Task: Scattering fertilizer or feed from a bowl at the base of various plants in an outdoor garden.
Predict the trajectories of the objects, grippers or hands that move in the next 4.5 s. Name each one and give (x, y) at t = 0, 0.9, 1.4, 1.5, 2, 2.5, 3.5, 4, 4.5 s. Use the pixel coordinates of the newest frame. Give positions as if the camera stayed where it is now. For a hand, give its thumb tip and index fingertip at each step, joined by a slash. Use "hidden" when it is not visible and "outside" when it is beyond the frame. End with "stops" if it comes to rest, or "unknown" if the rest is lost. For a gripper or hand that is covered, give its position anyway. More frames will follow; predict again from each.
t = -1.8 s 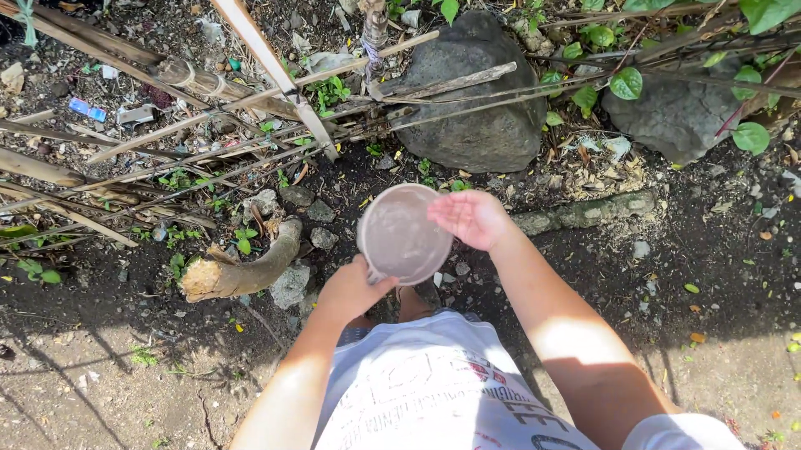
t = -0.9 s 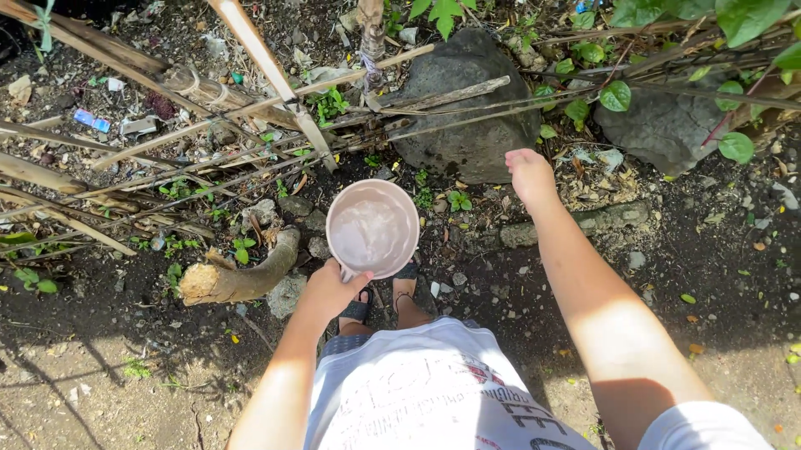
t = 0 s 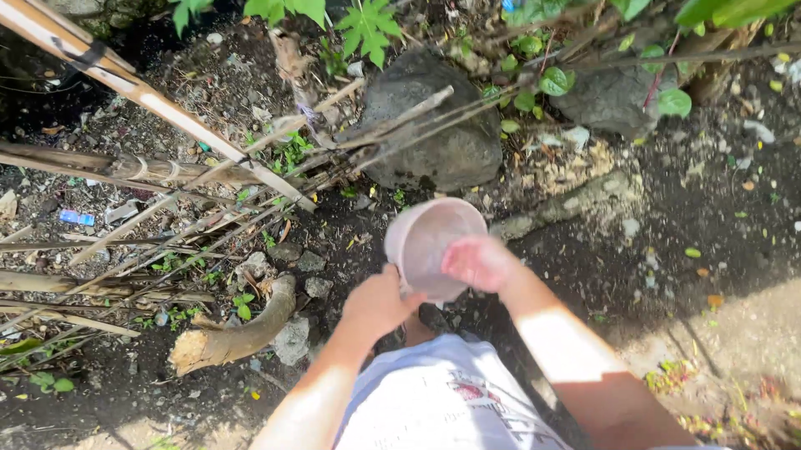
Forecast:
pink plastic water dipper with handle: (436, 247) (385, 250) (448, 257) (451, 254) (391, 221) (390, 185) outside outside outside
left hand: (422, 297)/(390, 279) (381, 298)/(351, 292) (427, 308)/(394, 289) (429, 307)/(397, 290) (391, 264)/(365, 263) (387, 234)/(411, 246) (294, 247)/(299, 242) unknown
right hand: (457, 242)/(450, 251) (475, 199)/(467, 198) (419, 263)/(415, 271) (421, 255)/(412, 263) (488, 179)/(476, 184) (490, 198)/(482, 205) (489, 49)/(481, 56) outside outside

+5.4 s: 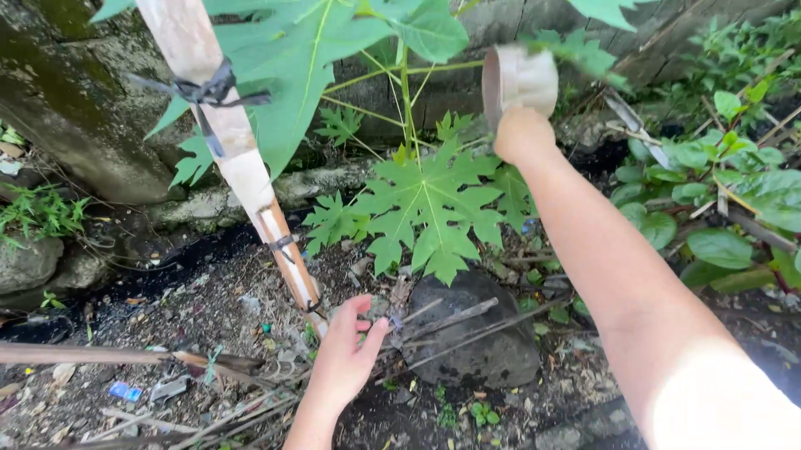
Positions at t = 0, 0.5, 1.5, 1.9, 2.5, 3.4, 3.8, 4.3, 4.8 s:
pink plastic water dipper with handle: (519, 85) (578, 205) outside outside outside outside outside outside outside
left hand: (386, 326)/(368, 300) (418, 363)/(407, 343) outside outside outside/(705, 446) outside outside outside outside
right hand: (507, 142)/(517, 130) (564, 291)/(577, 280) outside outside outside outside outside outside outside

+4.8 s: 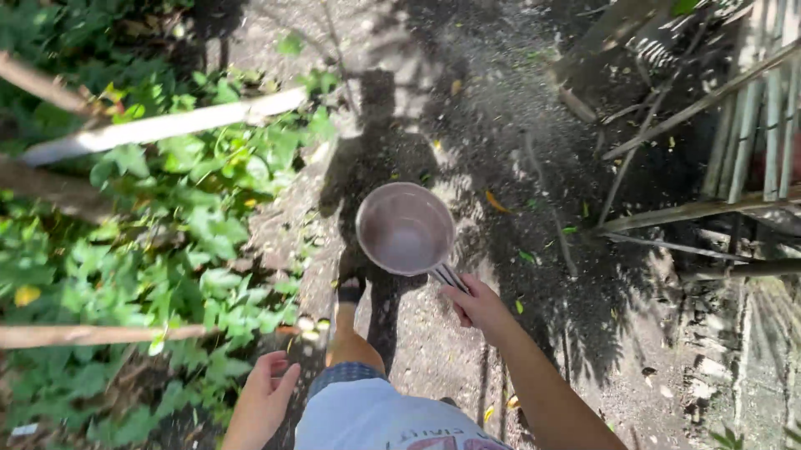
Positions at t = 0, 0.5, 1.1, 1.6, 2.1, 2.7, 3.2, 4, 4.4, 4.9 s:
pink plastic water dipper with handle: (405, 229) (545, 102) outside outside outside outside outside outside outside outside
left hand: (296, 366)/(283, 353) (403, 67)/(393, 63) outside outside outside outside outside outside outside outside
right hand: (443, 289)/(448, 296) (543, 155)/(538, 164) outside outside outside outside outside outside outside outside

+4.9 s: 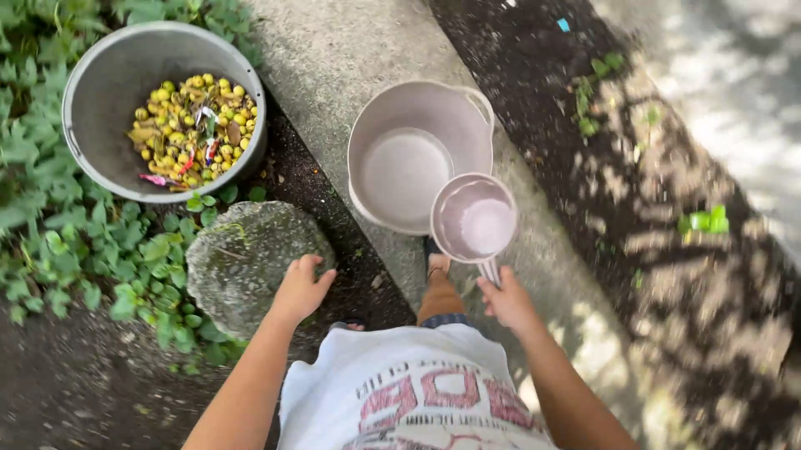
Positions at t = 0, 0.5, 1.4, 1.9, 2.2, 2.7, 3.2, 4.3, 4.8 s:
pink plastic water dipper with handle: (474, 219) (451, 165) (396, 196) (433, 200) (394, 232) (252, 350) outside outside outside
left hand: (334, 274)/(319, 260) (372, 231)/(354, 233) (368, 206)/(357, 207) (397, 278)/(381, 283) (421, 239)/(419, 246) (310, 327)/(323, 303) outside outside outside
right hand: (482, 282)/(488, 281) (460, 191)/(467, 192) (428, 195)/(427, 188) (486, 221)/(478, 212) unknown

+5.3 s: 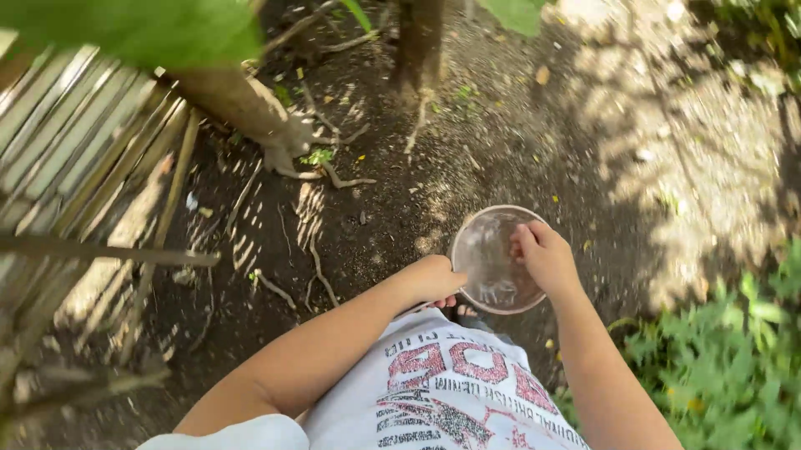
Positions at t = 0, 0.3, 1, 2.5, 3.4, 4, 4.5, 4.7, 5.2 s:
pink plastic water dipper with handle: (502, 260) (493, 239) (366, 268) (310, 229) (311, 233) (269, 228) (280, 229) (279, 223) (345, 241)
left hand: (462, 278)/(449, 298) (466, 273)/(461, 297) (365, 297)/(376, 317) (303, 261)/(308, 282) (300, 264)/(304, 287) (262, 264)/(269, 283) (269, 263)/(275, 275) (271, 260)/(277, 275) (356, 281)/(344, 286)
right hand: (519, 228)/(514, 238) (501, 213)/(498, 220) (385, 223)/(381, 226) (191, 20)/(187, 32) (207, 95)/(203, 100) (301, 209)/(302, 219) (164, 62)/(163, 62) (120, 7)/(119, 12) (477, 217)/(478, 211)

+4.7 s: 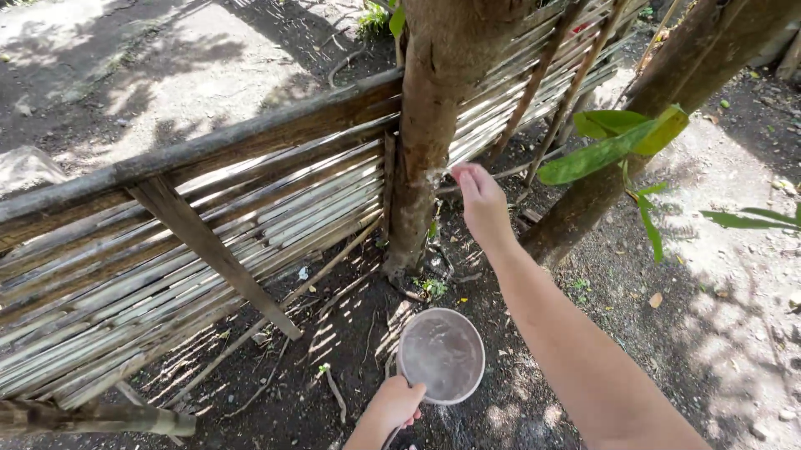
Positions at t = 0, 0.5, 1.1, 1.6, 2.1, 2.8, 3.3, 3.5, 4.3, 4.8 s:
pink plastic water dipper with handle: (441, 356) (506, 408) outside outside outside (793, 382) outside outside outside outside
left hand: (421, 389)/(416, 406) outside outside outside outside outside/(776, 417) outside outside outside outside
right hand: (464, 180)/(452, 178) (626, 441)/(625, 433) outside outside outside (793, 335)/(777, 338) outside outside outside/(799, 351) outside/(796, 250)

